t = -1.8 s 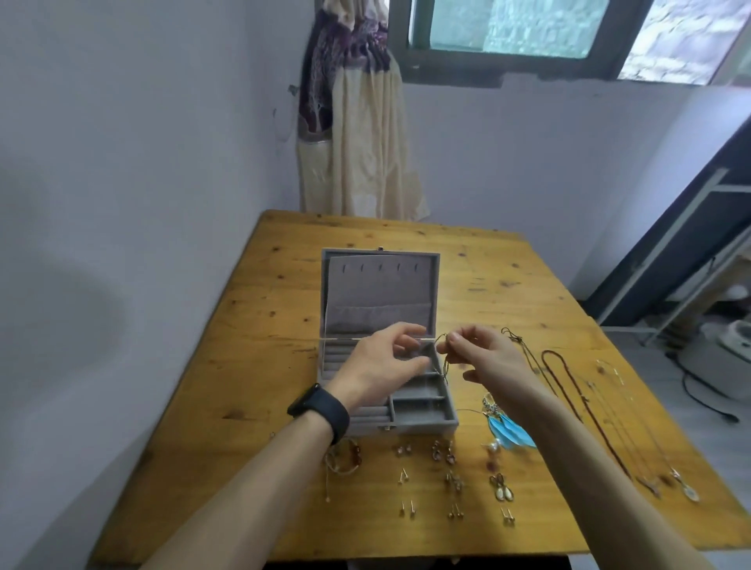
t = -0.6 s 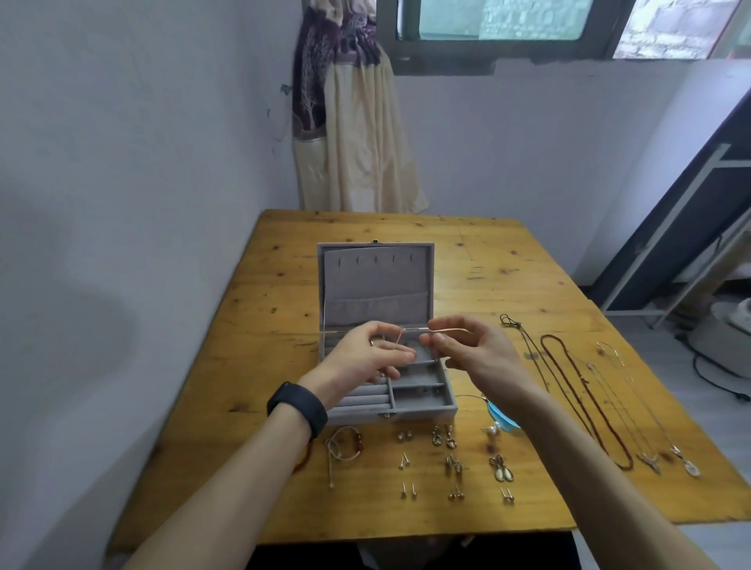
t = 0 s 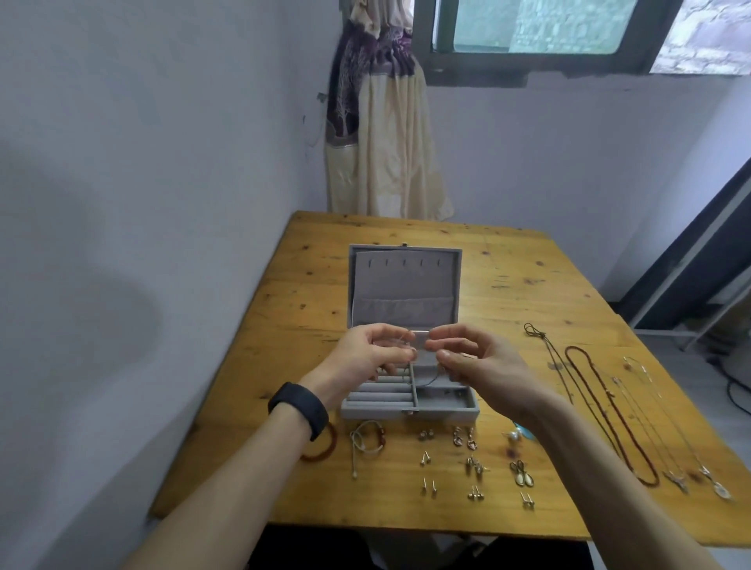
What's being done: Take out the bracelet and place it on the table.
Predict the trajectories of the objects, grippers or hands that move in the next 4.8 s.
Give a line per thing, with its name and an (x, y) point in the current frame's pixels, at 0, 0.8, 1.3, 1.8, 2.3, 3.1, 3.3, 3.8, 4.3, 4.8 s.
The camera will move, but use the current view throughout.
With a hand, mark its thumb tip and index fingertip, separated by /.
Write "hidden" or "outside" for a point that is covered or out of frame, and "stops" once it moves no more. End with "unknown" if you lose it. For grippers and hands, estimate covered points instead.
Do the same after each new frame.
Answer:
thin gold charm bracelet: (387, 365) (241, 433) (250, 453) stops
thin silver chain bracelet: (429, 368) (310, 407) (287, 409) (287, 393) (275, 386) (271, 393) (269, 394) (269, 396) (278, 389) (424, 368)
left hand: (417, 352)/(416, 335) (254, 387)/(264, 390) (252, 414)/(257, 410) (270, 380)/(274, 383) (263, 381)/(262, 381) (248, 393)/(255, 384) (224, 394)/(235, 370) (220, 415)/(236, 380) (279, 384)/(278, 356) (414, 365)/(412, 370)
right hand: (437, 355)/(429, 337) (297, 389)/(291, 393) (287, 388)/(280, 390) (291, 371)/(286, 371) (283, 369)/(277, 373) (285, 384)/(293, 374) (297, 379)/(302, 367) (288, 374)/(295, 381) (282, 360)/(284, 366) (437, 351)/(432, 348)

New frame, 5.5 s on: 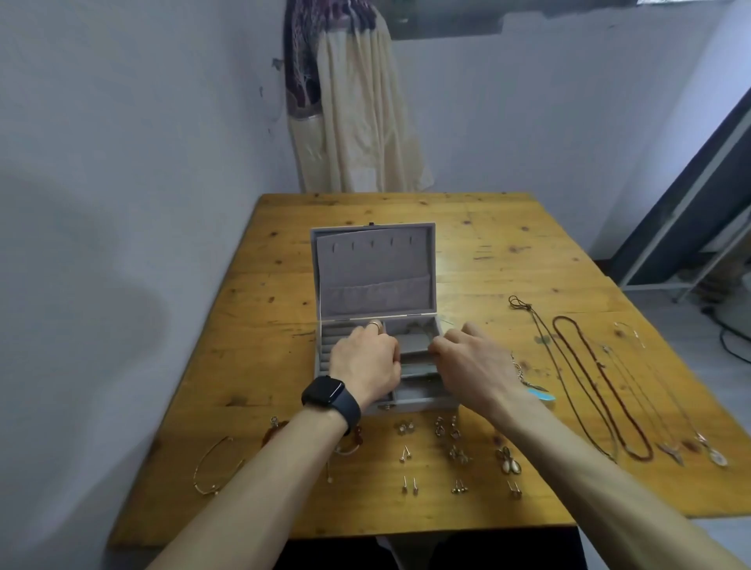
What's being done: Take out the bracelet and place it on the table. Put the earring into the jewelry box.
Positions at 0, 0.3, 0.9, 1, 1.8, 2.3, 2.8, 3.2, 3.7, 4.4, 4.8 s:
red beaded bracelet: (278, 436) (278, 436) (278, 436) (290, 445) (347, 355) (417, 328) (416, 338) stops
white cord bracelet with red beads: (347, 442) (347, 442) (347, 442) (342, 437) (437, 400) (507, 345) (461, 331) (405, 334) stops
left hand: (401, 352)/(397, 351) (389, 357)/(393, 347) (293, 421)/(303, 409) (286, 424)/(291, 405) (335, 340)/(334, 335) (409, 316)/(408, 313) (401, 321)/(393, 321) (390, 350)/(382, 331) (391, 359)/(382, 329) (388, 357)/(384, 338) (392, 419)/(390, 414)
right hand: (439, 354)/(432, 349) (433, 355)/(429, 349) (341, 456)/(342, 444) (340, 461)/(342, 452) (447, 392)/(441, 391) (521, 331)/(514, 329) (469, 320)/(465, 320) (409, 320)/(409, 319) (421, 326)/(418, 326) (445, 349)/(441, 338) (415, 430)/(414, 419)

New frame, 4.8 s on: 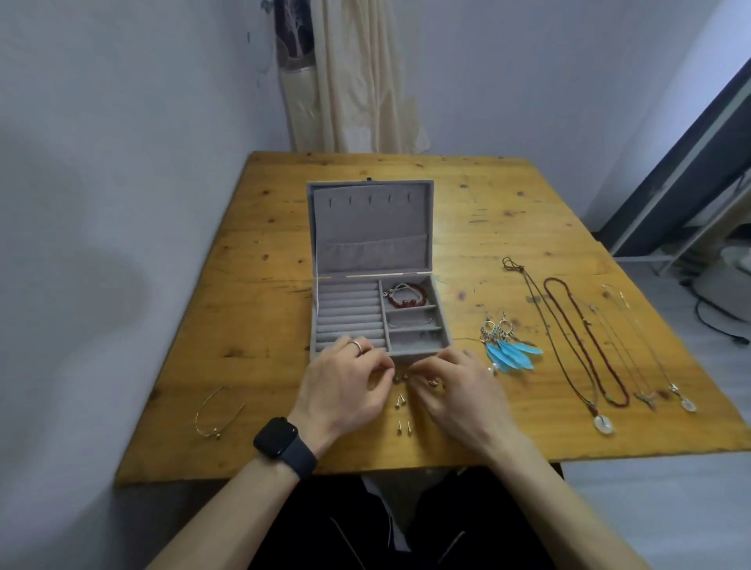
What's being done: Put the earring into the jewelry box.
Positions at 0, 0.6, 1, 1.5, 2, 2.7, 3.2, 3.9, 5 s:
small blue stud earring: (397, 378) (393, 377) (340, 332) (337, 317) (339, 319) (372, 312) stops
small blue stud earring: (406, 376) (401, 378) (400, 334) (371, 308) (373, 313) stops
ornate pearl stud earring: (446, 402) (446, 402) (446, 402) (446, 402) (446, 402) (446, 402) (446, 402) (446, 402) (341, 320)
ornate pearl stud earring: (455, 406) (455, 406) (455, 406) (455, 406) (455, 406) (455, 406) (455, 406) (455, 406) (403, 331)
left hand: (389, 369)/(387, 365) (394, 370)/(391, 364) (340, 328)/(337, 330) (336, 312)/(337, 311) (337, 312)/(338, 310) (369, 303)/(367, 306) (375, 303)/(374, 304) (452, 373)/(449, 366) (340, 318)/(342, 318)
right hand: (410, 379)/(409, 370) (403, 377)/(404, 375) (401, 347)/(397, 337) (374, 302)/(368, 304) (378, 305)/(372, 307) (442, 330)/(436, 326) (485, 418)/(486, 392) (456, 408)/(465, 396) (409, 340)/(402, 329)

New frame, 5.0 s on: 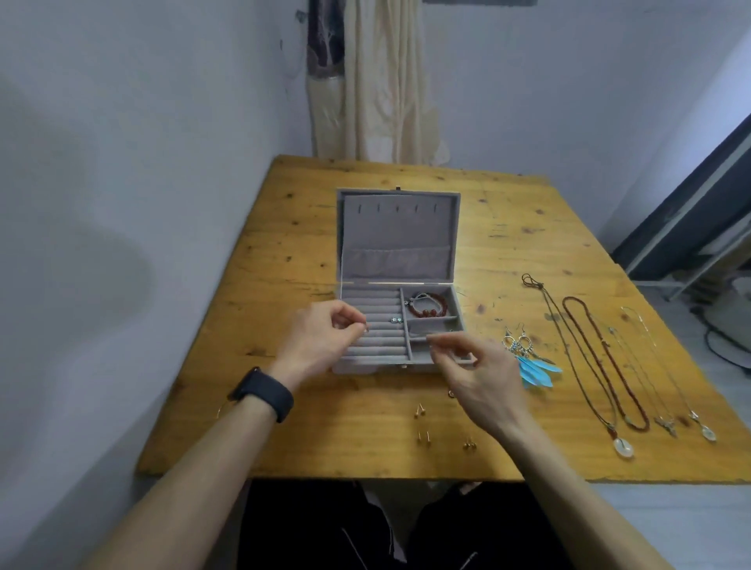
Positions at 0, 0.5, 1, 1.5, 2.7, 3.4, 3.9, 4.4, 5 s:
ornate pearl stud earring: (428, 340) (388, 315) (373, 320) stops
silver dangling earring: (452, 389) (452, 389) (452, 389) (452, 389) (452, 389) (455, 387) (439, 358) (378, 296) (376, 299)
silver dangling earring: (452, 391) (452, 391) (452, 391) (452, 391) (452, 391) (467, 392) (476, 363) (410, 298) (395, 296)
left hand: (366, 323)/(367, 323) (366, 314)/(367, 316) (367, 308)/(366, 309) (369, 305)/(365, 304) (375, 324)/(379, 312) (466, 371)/(460, 360) (443, 350)/(438, 353) (379, 288)/(377, 288) (376, 286)/(370, 288)
right hand: (433, 349)/(427, 338) (388, 310)/(386, 308) (370, 308)/(375, 311) (369, 304)/(374, 305) (508, 327)/(500, 320) (469, 371)/(472, 366) (474, 363)/(475, 361) (412, 293)/(409, 294) (397, 286)/(399, 288)

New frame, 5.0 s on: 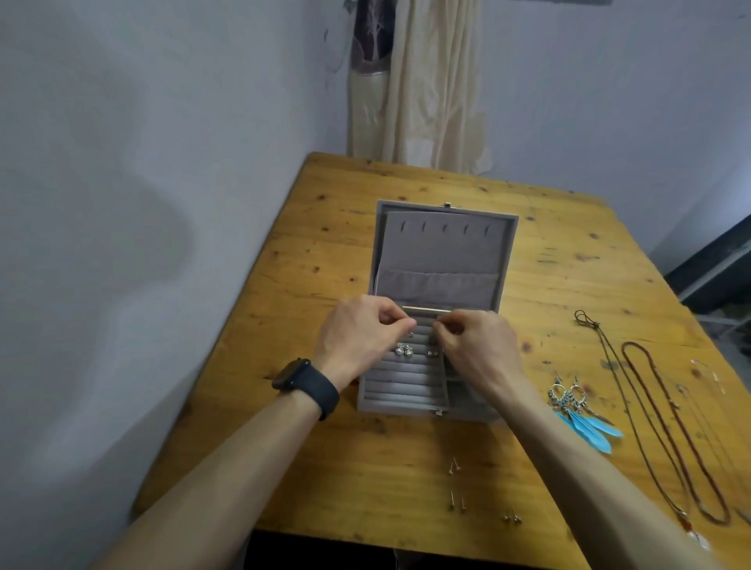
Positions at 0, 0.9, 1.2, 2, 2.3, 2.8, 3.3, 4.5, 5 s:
silver dangling earring: (412, 330) (411, 330) (441, 333) (427, 329) stops
round pearl earring: (562, 451) (562, 451) (562, 451) (562, 451) (562, 451) (562, 451) (568, 451) (396, 361) (380, 339)
round pearl earring: (569, 448) (569, 448) (569, 448) (569, 448) (569, 448) (569, 448) (579, 450) (499, 393) (407, 340)
left hand: (414, 317)/(407, 317) (414, 312)/(405, 313) (444, 316)/(432, 320) (434, 315)/(419, 320) (428, 310)/(418, 319) (472, 338)/(472, 335) (578, 441)/(563, 423) (394, 361)/(398, 354) (381, 335)/(383, 328)
right hand: (437, 317)/(437, 318) (436, 311)/(435, 317) (502, 346)/(502, 341) (484, 352)/(490, 340) (484, 353)/(490, 339) (575, 401)/(578, 377) (580, 456)/(576, 433) (497, 399)/(492, 388) (408, 341)/(405, 330)

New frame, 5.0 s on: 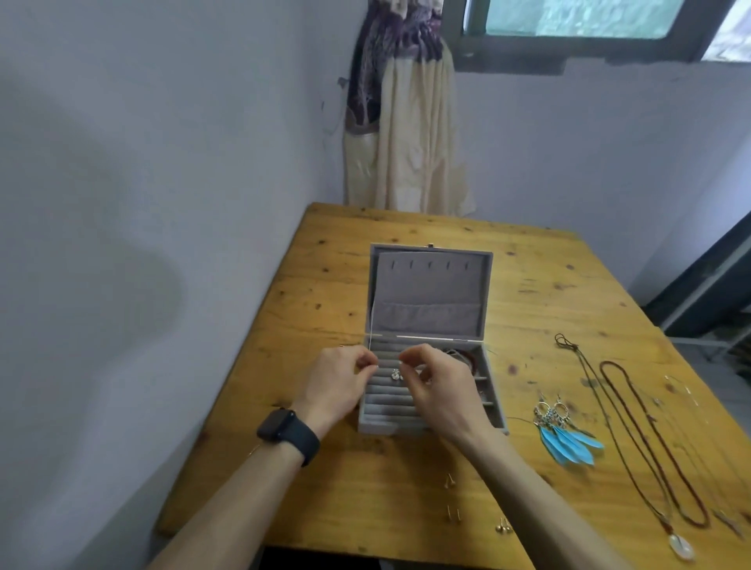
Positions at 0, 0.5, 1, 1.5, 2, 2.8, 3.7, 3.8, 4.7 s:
round pearl earring: (400, 363) (376, 368) (378, 364) (380, 368) (377, 372) hidden (382, 375) stops
white teardrop earring: (552, 506) (552, 506) (552, 506) (552, 506) (552, 506) (552, 506) (554, 508) (553, 508) (490, 417)
white teardrop earring: (562, 509) (562, 509) (562, 509) (562, 509) (562, 509) (562, 509) (562, 508) (562, 507) (541, 446)
left hand: (378, 361)/(379, 355) (375, 356)/(372, 354) (371, 353)/(372, 350) (375, 356)/(374, 351) (367, 364)/(372, 357) (387, 378)/(398, 372) (559, 489)/(551, 478) (559, 490)/(550, 480) (489, 414)/(488, 404)
right hand: (401, 365)/(398, 355) (380, 362)/(378, 356) (382, 361)/(379, 357) (379, 361)/(379, 355) (385, 366)/(380, 360) (432, 419)/(430, 399) (558, 499)/(552, 484) (557, 497)/(552, 484) (549, 443)/(543, 432)

